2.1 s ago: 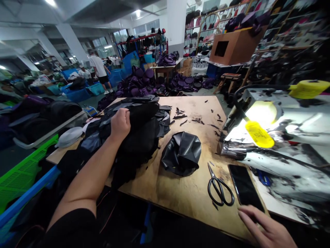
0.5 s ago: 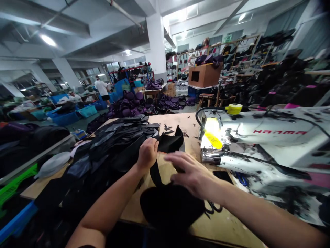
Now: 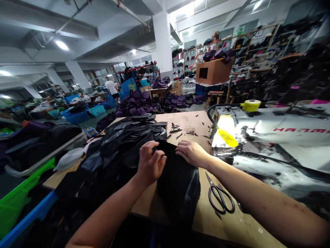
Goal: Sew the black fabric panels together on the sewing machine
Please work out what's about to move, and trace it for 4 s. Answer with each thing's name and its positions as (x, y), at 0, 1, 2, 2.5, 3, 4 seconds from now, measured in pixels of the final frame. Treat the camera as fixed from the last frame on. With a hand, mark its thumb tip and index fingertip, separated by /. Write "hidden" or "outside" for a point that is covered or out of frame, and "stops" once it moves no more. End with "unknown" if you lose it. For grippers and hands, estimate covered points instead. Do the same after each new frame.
black leather-look bag body: (180, 196) (184, 204) (195, 165) (188, 148) stops
rounded black fabric panel: (176, 176) (185, 175) (194, 162) (187, 147) stops
left hand: (162, 154)/(160, 151) (178, 151)/(178, 151) unknown
right hand: (176, 152)/(178, 155) (191, 152)/(194, 153) (219, 158)/(223, 165) (216, 157)/(219, 166) (214, 161)/(214, 164) (216, 159)/(215, 164)

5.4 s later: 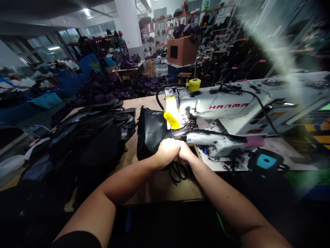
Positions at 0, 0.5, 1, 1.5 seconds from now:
rounded black fabric panel: (153, 131) (153, 127) (146, 128) (146, 124)
left hand: (174, 145)/(174, 147) (168, 144)/(170, 141) (171, 140)/(170, 139) (165, 139)/(163, 140)

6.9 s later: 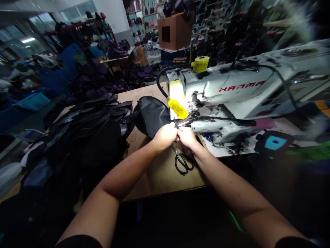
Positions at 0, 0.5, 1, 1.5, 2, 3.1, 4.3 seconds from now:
black leather-look bag body: (153, 117) (153, 116) (153, 115) (149, 123) (141, 126) (149, 141) (134, 144)
rounded black fabric panel: (154, 116) (154, 115) (154, 113) (150, 121) (141, 125) (150, 139) (135, 141)
left hand: (178, 134)/(174, 136) (167, 137)/(166, 139) (167, 134)/(166, 136) (174, 137)/(173, 138) (175, 131)/(175, 132) (135, 130)/(134, 135) (119, 116)/(118, 121)
right hand: (177, 131)/(178, 137) (177, 133)/(175, 135) (176, 131)/(176, 135) (175, 128)/(176, 133) (176, 131)/(178, 137) (180, 147)/(179, 149) (175, 160)/(173, 154)

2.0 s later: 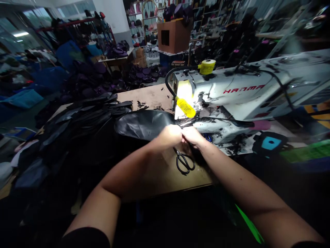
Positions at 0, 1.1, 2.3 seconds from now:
black leather-look bag body: (144, 125) (152, 140) (138, 143)
rounded black fabric panel: (144, 124) (153, 138) (139, 140)
black-handled scissors: (183, 161) (183, 161) (178, 157)
left hand: (178, 130)/(178, 131) (138, 129)/(137, 134) (123, 115)/(122, 119)
right hand: (178, 130)/(180, 137) (182, 147)/(181, 148) (177, 159)/(174, 153)

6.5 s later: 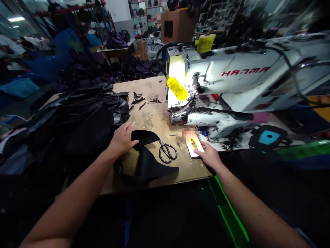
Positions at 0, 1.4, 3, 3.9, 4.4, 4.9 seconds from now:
black fabric gusset loop: (144, 160) (133, 154) (128, 148) (136, 188) (138, 190) (138, 185)
black fabric panel: hidden hidden (108, 149) (147, 161) (156, 163) (155, 160)
right hand: (195, 149)/(198, 142) (149, 157)/(147, 160) (115, 171)/(105, 161) (162, 166)/(169, 169) (159, 143)/(160, 146) (159, 136)/(161, 144)

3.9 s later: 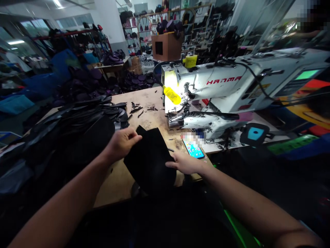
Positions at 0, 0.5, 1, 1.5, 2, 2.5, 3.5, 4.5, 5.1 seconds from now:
black fabric gusset loop: (142, 187) (144, 190) (144, 185) (141, 183) (144, 179) (150, 178) (173, 171) (168, 166) (164, 163)
black fabric panel: (151, 162) (159, 163) (158, 160) (156, 159) (158, 157) (166, 150) (159, 131) (154, 125) (154, 118)
left hand: (141, 135)/(136, 139) (158, 134)/(156, 137) (156, 131)/(155, 134) (153, 128)/(153, 133) (158, 126)/(159, 129) (169, 121)/(169, 123) (164, 142)/(165, 144) (170, 127)/(170, 126) (166, 128)/(166, 130)
right hand: (165, 166)/(172, 168) (160, 144)/(161, 148) (161, 138)/(162, 145) (159, 138)/(167, 146) (162, 132)/(163, 139) (171, 125)/(172, 131) (175, 128)/(170, 132) (175, 128)/(172, 130) (177, 130)/(180, 133)

